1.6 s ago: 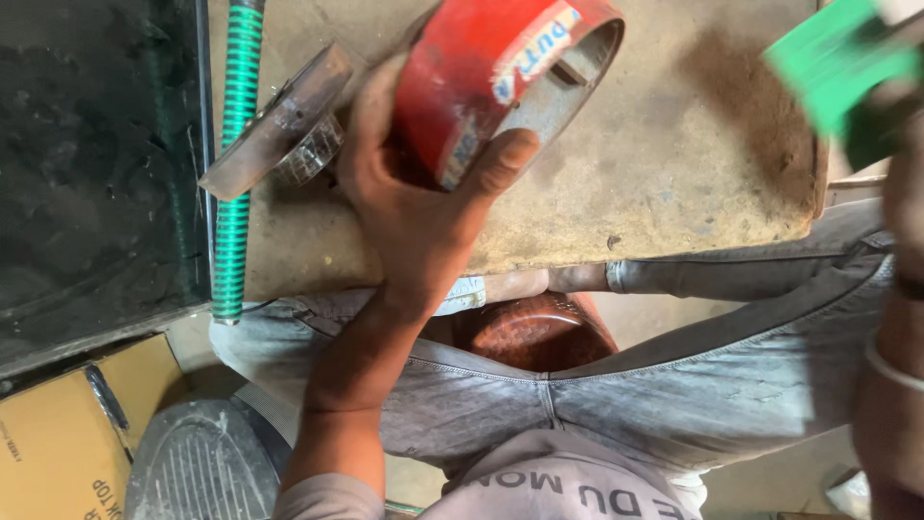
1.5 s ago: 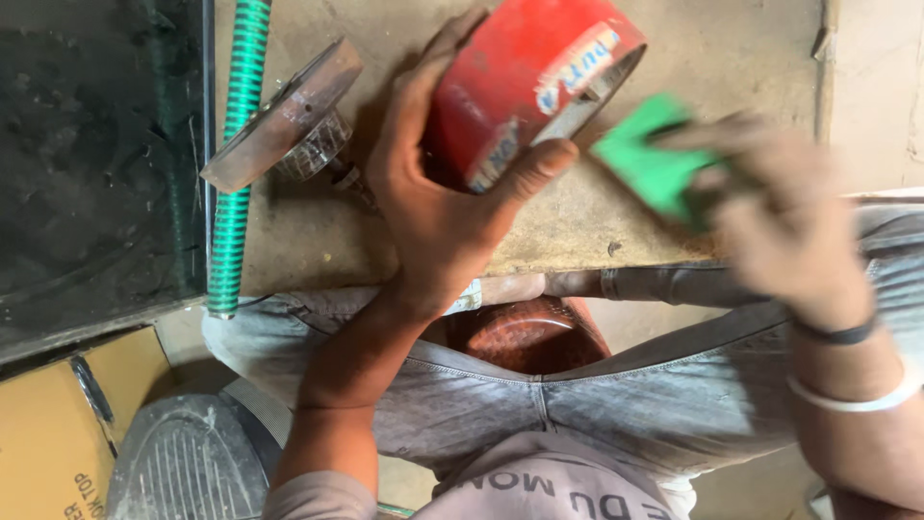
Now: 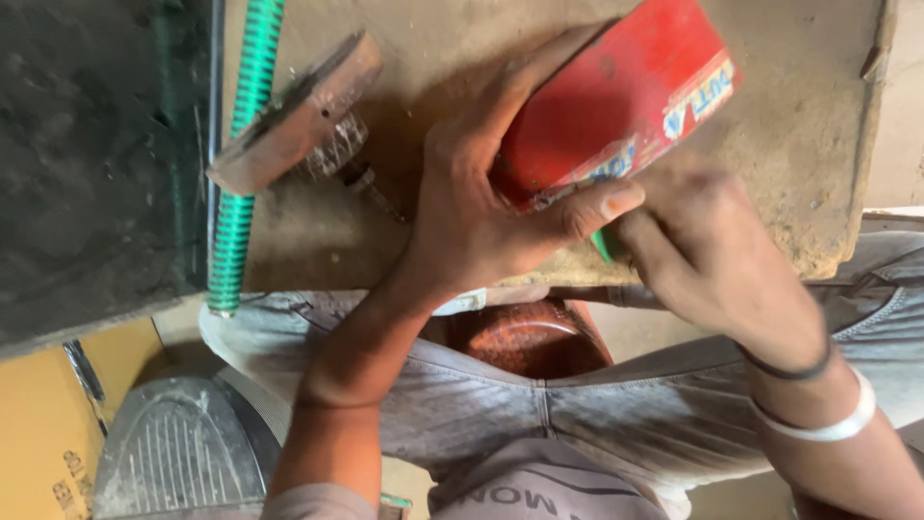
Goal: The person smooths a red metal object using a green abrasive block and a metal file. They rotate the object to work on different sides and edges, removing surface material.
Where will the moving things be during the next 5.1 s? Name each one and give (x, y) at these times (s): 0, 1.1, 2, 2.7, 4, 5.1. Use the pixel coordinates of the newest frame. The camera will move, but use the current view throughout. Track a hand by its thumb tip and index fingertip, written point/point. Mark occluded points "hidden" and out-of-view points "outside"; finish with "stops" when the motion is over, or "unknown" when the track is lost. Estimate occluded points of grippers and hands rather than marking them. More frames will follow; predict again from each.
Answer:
red round metal motor housing: (614, 104) (605, 119) (595, 124) (580, 127) (552, 111) (532, 88)
green-backed folded sandpaper: (603, 243) hidden hidden hidden (710, 144) (714, 155)
left hand: (634, 195)/(574, 42) (621, 198)/(566, 64) (601, 203)/(558, 69) (598, 193)/(560, 86) (578, 159)/(550, 89) (490, 80)/(489, 73)
right hand: (601, 202)/(598, 212) (569, 220)/(583, 213) (543, 172)/(562, 187) (549, 172)/(563, 184) (687, 149)/(737, 180) (685, 141)/(740, 175)

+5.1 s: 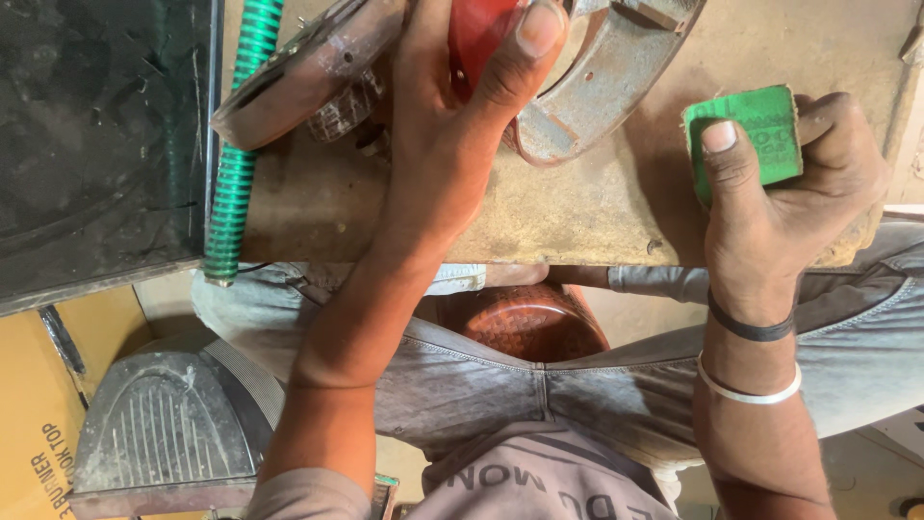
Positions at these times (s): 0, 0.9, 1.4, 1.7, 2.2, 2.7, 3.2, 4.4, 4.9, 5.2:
red round metal motor housing: (575, 51) (577, 36) (591, 20) (609, 19) (637, 19) (627, 10) (629, 4) (470, 75) (446, 64) (441, 64)
green-backed folded sandpaper: (742, 140) (740, 137) (737, 139) (733, 140) (691, 126) (659, 118) (643, 113) (598, 120) (579, 119) (575, 125)
left hand: (536, 35)/(524, 35) (527, 35)/(524, 4) (549, 26)/outside (578, 45)/outside (624, 97)/outside (619, 80)/outside (618, 104)/outside (443, 126)/(447, 44) (450, 98)/(443, 24) (452, 91)/(440, 22)
right hand: (714, 123)/(766, 162) (711, 118)/(761, 160) (714, 124)/(759, 175) (711, 121)/(755, 171) (650, 83)/(701, 122) (623, 101)/(665, 101) (604, 164)/(626, 87) (584, 202)/(581, 135) (564, 204)/(564, 139) (560, 208)/(561, 144)

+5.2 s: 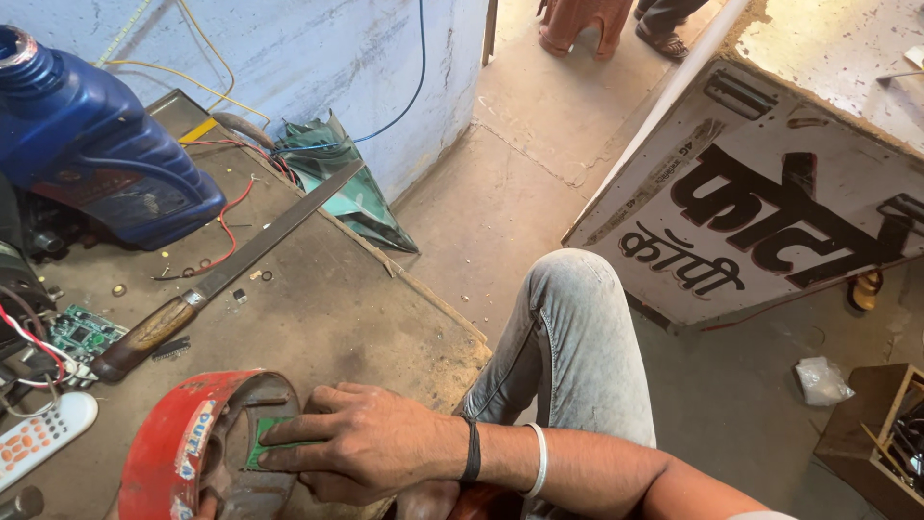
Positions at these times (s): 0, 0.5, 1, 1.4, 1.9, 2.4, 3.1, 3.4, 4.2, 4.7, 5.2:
red round metal motor housing: (209, 451) (219, 447) (226, 434) (244, 417) (213, 427) (215, 431) (201, 444) (196, 447) (169, 452) (197, 441) (191, 451)
green-backed folded sandpaper: (270, 443) (284, 427) (274, 422) (281, 417) (290, 411) (300, 406) hidden hidden (302, 355) (308, 350) (316, 333)
left hand: (223, 464)/(195, 424) (208, 469)/(177, 438) (217, 495)/(166, 451) (276, 467)/(219, 416) (261, 469)/(193, 428) (261, 470)/(189, 430) (242, 484)/(170, 432) (233, 490)/(171, 436) (205, 488)/(154, 444) (254, 469)/(160, 445) (269, 473)/(124, 457)
right hand: (315, 483)/(266, 466) (314, 471)/(263, 447) (325, 472)/(278, 446) (334, 460)/(316, 437) (334, 435)/(325, 414) (315, 455)/(284, 451) (313, 448)/(272, 449) (309, 445)/(278, 447) (325, 372)/(318, 349) (321, 363)/(311, 337) (336, 343)/(321, 327)

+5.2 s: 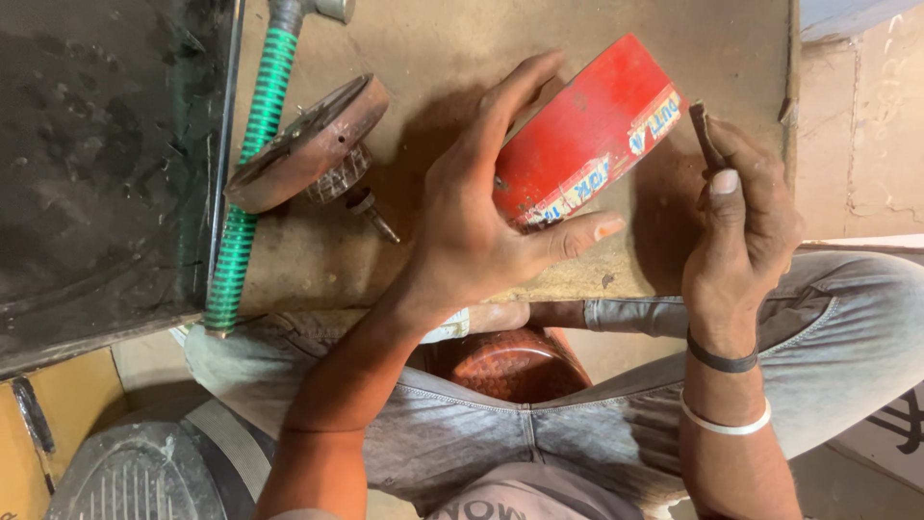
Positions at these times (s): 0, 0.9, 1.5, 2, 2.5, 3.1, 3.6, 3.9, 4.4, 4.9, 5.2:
red round metal motor housing: (588, 133) (583, 136) (587, 138) (583, 138) (582, 138) (583, 138) (599, 115) (620, 95) (625, 93) (617, 122) (610, 126)
left hand: (609, 225)/(540, 75) (592, 257)/(558, 145) (574, 241)/(521, 94) (551, 245)/(505, 110) (550, 243)/(506, 111) (549, 247)/(504, 102) (566, 259)/(497, 94) (603, 200)/(530, 72) (600, 183)/(534, 73) (565, 213)/(526, 93) (579, 221)/(520, 86)

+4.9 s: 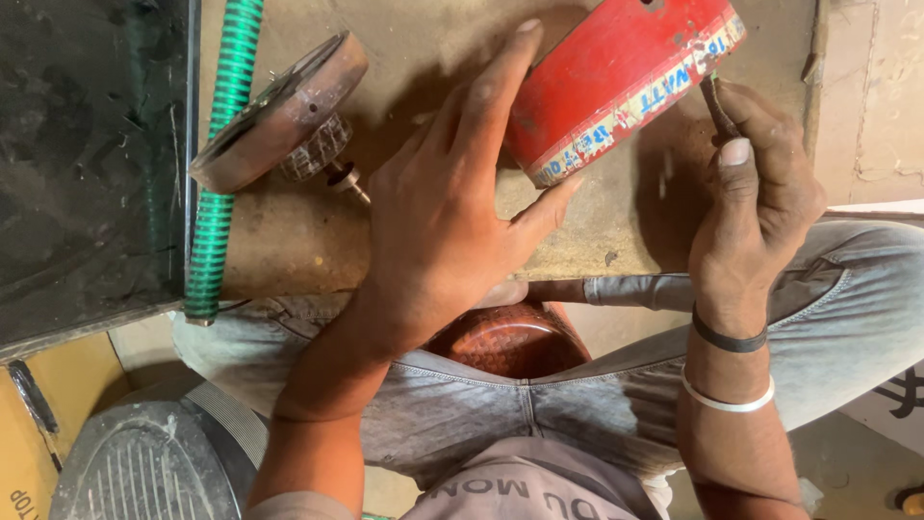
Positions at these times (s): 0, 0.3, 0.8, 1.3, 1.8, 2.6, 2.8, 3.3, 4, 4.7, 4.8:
red round metal motor housing: (624, 79) (616, 84) (568, 93) (568, 93) (568, 93) (568, 93) (568, 93) (568, 93) (624, 81) (634, 91) (640, 103)
green-backed folded sandpaper: (719, 108) (717, 108) (709, 127) (705, 179) (745, 166) (714, 161) (707, 159) (702, 163) stops
left hand: (564, 185)/(519, 47) (579, 194)/(512, 38) (528, 156)/(485, 84) (685, 276)/(684, 154) (694, 285)/(704, 180) (548, 300)/(525, 218) (455, 177)/(355, 101) (528, 247)/(442, 27) (576, 197)/(509, 30) (617, 182)/(547, 50) (625, 185)/(564, 54)
right hand: (732, 135)/(720, 97) (733, 134)/(721, 96) (752, 155)/(735, 123) (744, 186)/(727, 170) (754, 177)/(738, 159) (732, 162)/(748, 142) (730, 160)/(748, 136) (722, 163)/(739, 139) (713, 164)/(730, 144) (711, 165)/(728, 143) (706, 166)/(720, 147)

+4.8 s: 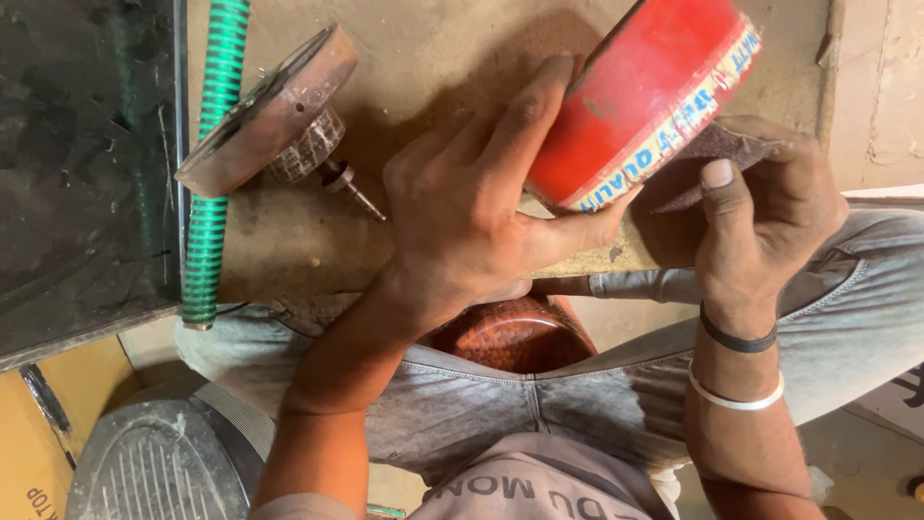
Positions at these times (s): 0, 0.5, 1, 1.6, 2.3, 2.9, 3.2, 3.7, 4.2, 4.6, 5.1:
red round metal motor housing: (644, 98) (626, 104) (644, 114) (640, 111) (615, 97) (600, 122) (588, 134) (630, 127) (622, 112) (632, 107) (638, 80)
green-backed folded sandpaper: (707, 159) hidden hidden (723, 221) (673, 159) hidden hidden hidden hidden hidden (660, 145)
left hand: (628, 184)/(561, 47) (609, 184)/(547, 48) (595, 182)/(553, 57) (599, 169)/(563, 56) (586, 191)/(539, 52) (608, 221)/(539, 73) (604, 236)/(549, 101) (632, 228)/(606, 85) (627, 226)/(600, 71) (584, 191)/(582, 71) (567, 166)/(574, 50)
right hand: (714, 160)/(729, 139) (637, 180)/(641, 152) (619, 192)/(619, 175) (765, 219)/(731, 193) (620, 191)/(623, 158) (573, 223)/(550, 180) (544, 201)/(557, 173) (556, 202)/(538, 167) (570, 197)/(563, 165) (641, 206)/(629, 184) (701, 193)/(675, 169)

